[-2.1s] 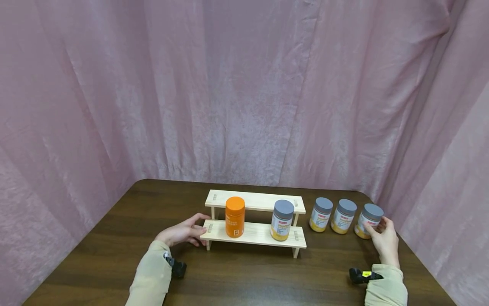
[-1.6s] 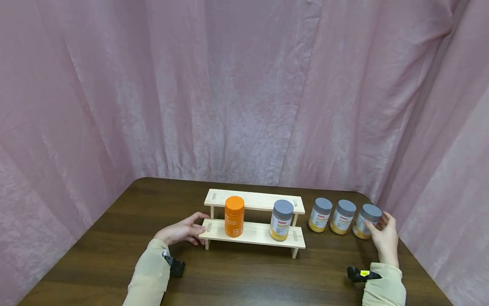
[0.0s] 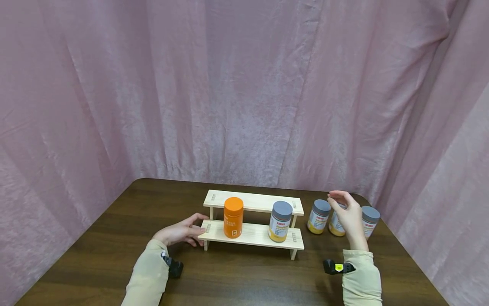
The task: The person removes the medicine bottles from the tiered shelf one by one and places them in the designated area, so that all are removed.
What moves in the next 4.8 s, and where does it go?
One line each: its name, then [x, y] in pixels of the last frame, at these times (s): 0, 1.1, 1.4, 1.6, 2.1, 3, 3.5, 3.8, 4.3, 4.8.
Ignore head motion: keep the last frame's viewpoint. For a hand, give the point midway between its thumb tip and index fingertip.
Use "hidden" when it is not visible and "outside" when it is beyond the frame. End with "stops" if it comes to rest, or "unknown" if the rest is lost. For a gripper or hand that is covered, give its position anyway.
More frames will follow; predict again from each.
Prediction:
gray-capped medicine bottle: [280, 222] [280, 222] [280, 222] [280, 222] [281, 222] [288, 219] [293, 220] [297, 220] [312, 219] [316, 220]
right hand: [325, 195] [291, 206] [282, 210] [280, 209] [279, 210] [287, 210] [292, 208] [296, 210] [311, 208] [315, 210]

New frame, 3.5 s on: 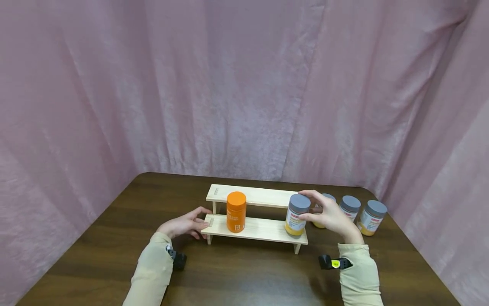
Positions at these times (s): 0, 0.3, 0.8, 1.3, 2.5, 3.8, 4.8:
gray-capped medicine bottle: [297, 215] [301, 216] [316, 215] [321, 215] [331, 225] [332, 230] [332, 230]
right hand: [296, 204] [300, 205] [315, 204] [319, 206] [329, 213] [332, 213] [332, 210]

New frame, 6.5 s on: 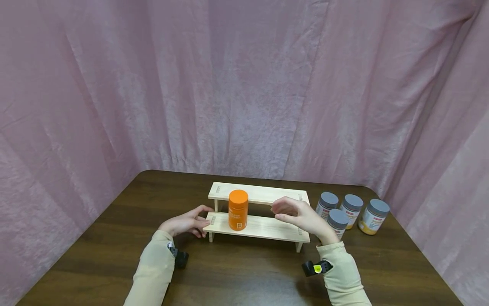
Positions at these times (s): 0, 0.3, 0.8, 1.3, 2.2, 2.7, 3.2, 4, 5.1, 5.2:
orange medicine bottle: [238, 210] [238, 210] [238, 210] [238, 210] [234, 209] [234, 210] [238, 211] [240, 214] [259, 208] [260, 208]
right hand: [271, 211] [262, 216] [249, 215] [240, 213] [231, 209] [231, 210] [234, 211] [236, 214] [256, 209] [257, 209]

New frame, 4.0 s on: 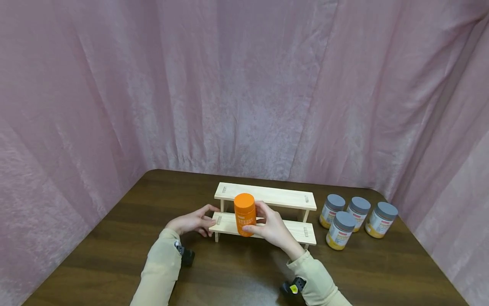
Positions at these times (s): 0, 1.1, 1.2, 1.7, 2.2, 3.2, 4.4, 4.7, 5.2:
orange medicine bottle: [245, 214] [265, 209] [266, 209] [280, 208] [295, 207] [346, 195] [375, 221] [371, 229] [368, 236]
right hand: [242, 215] [262, 210] [263, 210] [276, 208] [293, 206] [343, 195] [371, 219] [367, 226] [363, 232]

